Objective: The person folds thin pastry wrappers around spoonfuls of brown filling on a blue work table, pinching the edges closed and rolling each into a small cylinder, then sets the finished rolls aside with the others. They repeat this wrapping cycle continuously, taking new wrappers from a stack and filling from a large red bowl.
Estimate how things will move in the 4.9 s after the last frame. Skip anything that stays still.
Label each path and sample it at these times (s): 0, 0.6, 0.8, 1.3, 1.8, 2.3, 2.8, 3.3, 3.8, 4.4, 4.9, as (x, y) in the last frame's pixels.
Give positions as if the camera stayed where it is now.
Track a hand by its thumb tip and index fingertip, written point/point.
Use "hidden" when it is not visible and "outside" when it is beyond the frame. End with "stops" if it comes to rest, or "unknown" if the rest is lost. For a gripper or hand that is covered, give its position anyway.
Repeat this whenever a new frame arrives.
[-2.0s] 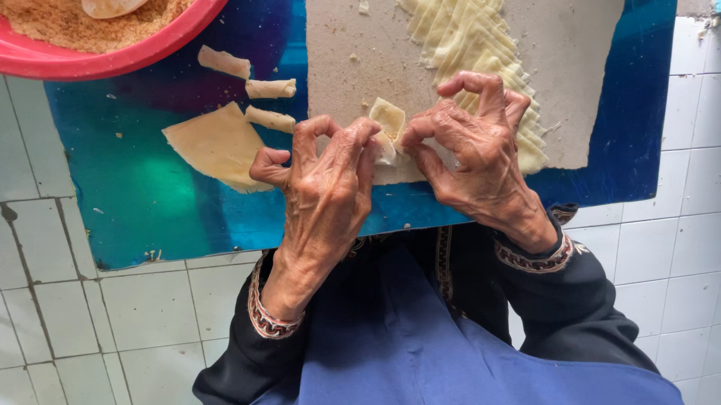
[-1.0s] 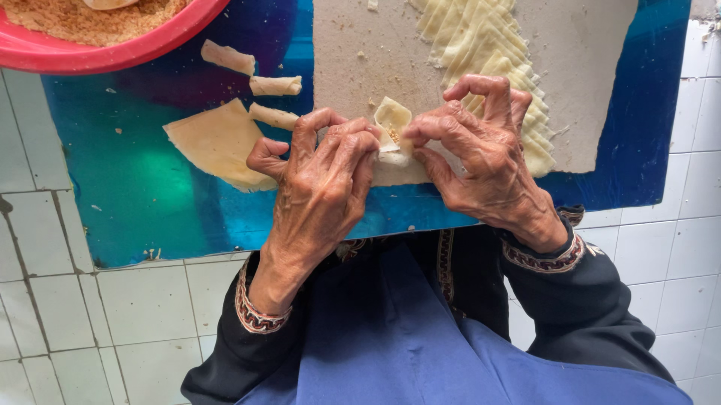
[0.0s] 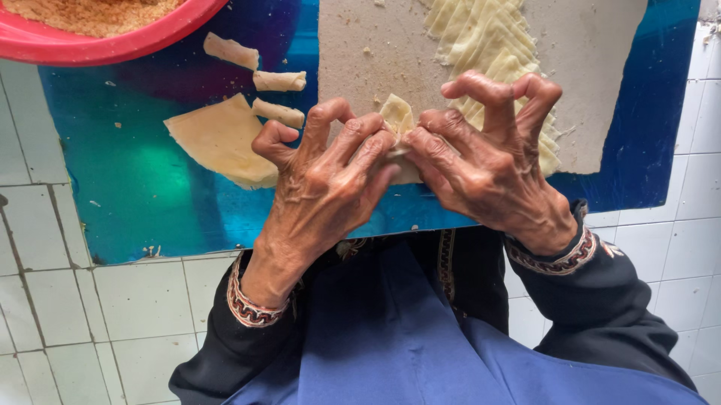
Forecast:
thin pastry wrapper / roll: (397, 126) (395, 119) (394, 119) (395, 115) (393, 113) (395, 112) (394, 112) (398, 114) (389, 98) (284, 59) (283, 36)
left hand: (380, 167)/(383, 144) (375, 136)/(388, 120) (382, 154)/(382, 134) (385, 140)/(381, 133) (378, 132)/(383, 125) (376, 135)/(381, 120) (373, 131)/(386, 113) (360, 128)/(373, 99) (352, 116)/(365, 70) (285, 104)/(248, 108) (355, 135)/(346, 98)
right hand: (402, 158)/(412, 131) (410, 135)/(413, 119) (406, 126)/(410, 113) (412, 132)/(405, 123) (420, 123)/(413, 116) (411, 125)/(417, 115) (406, 119)/(417, 111) (414, 115)/(411, 108) (419, 111)/(411, 86) (319, 68)/(299, 47) (513, 191)/(521, 180)

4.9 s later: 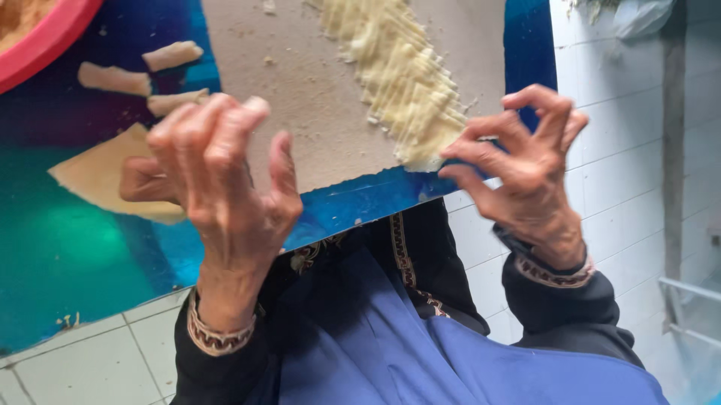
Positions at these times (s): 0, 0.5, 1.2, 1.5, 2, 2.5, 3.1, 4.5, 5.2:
thin pastry wrapper / roll: (433, 144) (433, 144) (428, 138) (455, 110) (444, 55) (323, 137) (311, 147) stops
left hand: (281, 143)/(260, 107) (375, 162)/(403, 122) (389, 151)/(399, 109) (390, 151)/(400, 109) (375, 160)/(376, 114) (298, 172)/(300, 172) (315, 157)/(313, 136) (323, 151)/(304, 118) (309, 159)/(277, 120)
right hand: (443, 165)/(447, 152) (422, 177)/(431, 161) (432, 155)/(442, 146) (479, 106)/(474, 104) (465, 52)/(459, 45) (361, 155)/(358, 144) outside outside outside

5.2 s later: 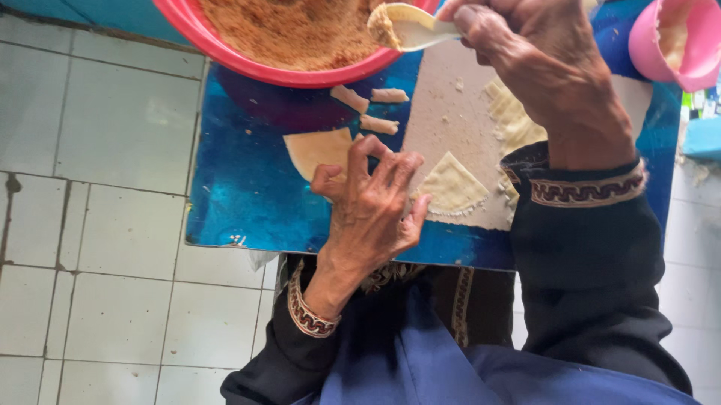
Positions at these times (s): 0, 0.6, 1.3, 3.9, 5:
white plastic spoon: (417, 27) (468, 188) (473, 194) hidden (477, 186)
left hand: (421, 199)/(417, 160) (410, 200)/(409, 162) (416, 195)/(411, 162) (413, 191)/(409, 170) (410, 200)/(408, 183)
right hand: (461, 14)/(448, 20) (489, 195)/(496, 188) (499, 207)/(500, 204) unknown

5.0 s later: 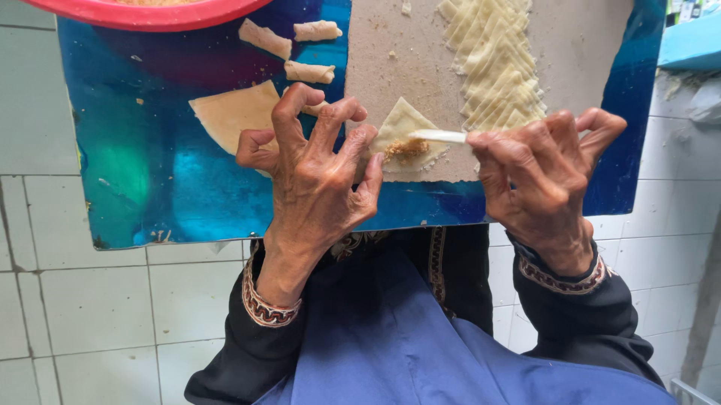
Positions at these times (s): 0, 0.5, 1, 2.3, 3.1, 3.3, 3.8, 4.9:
thin pastry wrapper / roll: (406, 136) (406, 136) (406, 136) (407, 142) (406, 134) (406, 134) (405, 131) (401, 120)
white plastic spoon: (439, 136) outside outside outside outside outside hidden hidden
left hand: (370, 158)/(365, 139) (363, 155)/(364, 137) (351, 154)/(348, 140) (357, 159)/(357, 157) (379, 156)/(386, 140) (379, 164)/(387, 153) (371, 162)/(382, 145) (378, 136)/(384, 128)
right hand: (475, 144)/(471, 139) outside (440, 138)/(444, 122) (415, 157)/(426, 147) (410, 164)/(414, 150) (409, 164)/(414, 147) (394, 178)/(402, 147) (403, 145)/(407, 130)

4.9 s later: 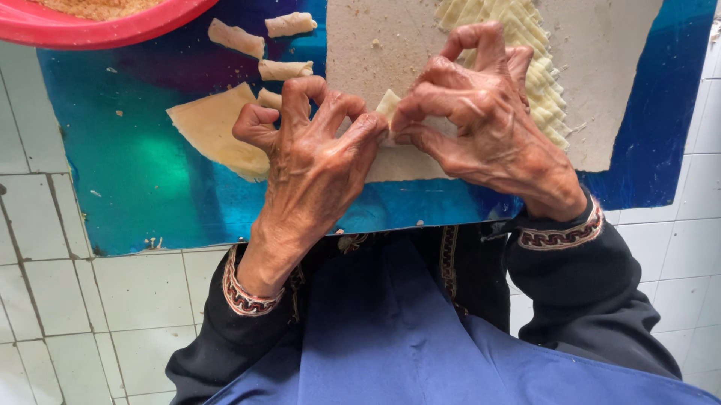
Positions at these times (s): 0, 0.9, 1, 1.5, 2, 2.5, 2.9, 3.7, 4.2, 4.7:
thin pastry wrapper / roll: (389, 116) (390, 110) (390, 110) (391, 110) (391, 109) (391, 105) (397, 88) (304, 55) (317, 47) (317, 47)
left hand: (374, 130)/(377, 123) (377, 133)/(380, 118) (374, 131)/(379, 116) (373, 129)/(375, 115) (368, 123)/(374, 115) (357, 127)/(370, 93) (375, 133)/(373, 81) (261, 50)/(257, 25) (452, 160)/(459, 163) (456, 157)/(459, 161)
right hand: (402, 138)/(405, 122) (403, 133)/(405, 113) (400, 135)/(402, 119) (402, 125)/(405, 109) (405, 125)/(407, 110) (405, 116)/(403, 107) (413, 114)/(406, 87) (493, 193)/(514, 173) (474, 181)/(492, 168) (490, 165)/(507, 162)

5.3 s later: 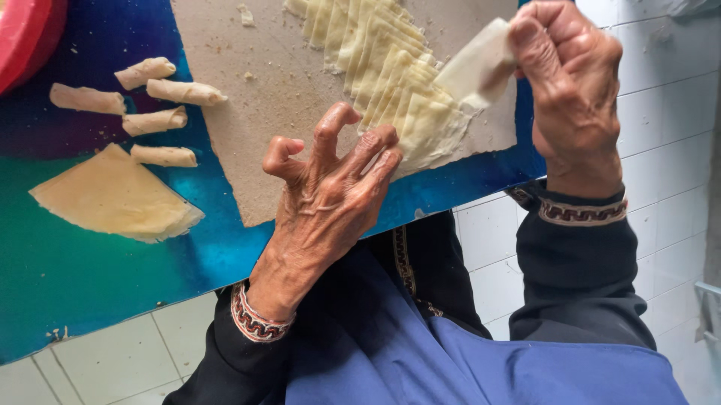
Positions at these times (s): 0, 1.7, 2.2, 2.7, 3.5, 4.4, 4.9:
thin pastry wrapper / roll: (478, 65) (286, 163) (286, 163) (286, 163) (286, 163) (286, 163) (299, 153)
white plastic spoon: hidden (25, 9) outside outside (331, 140) hidden hidden
left hand: (373, 161)/(381, 163) (309, 165)/(301, 143) (309, 175)/(306, 141) (302, 169)/(269, 144) (287, 182)/(255, 164) (294, 185)/(265, 160) (281, 193)/(264, 185)
right hand: (523, 30)/(508, 49) outside unknown

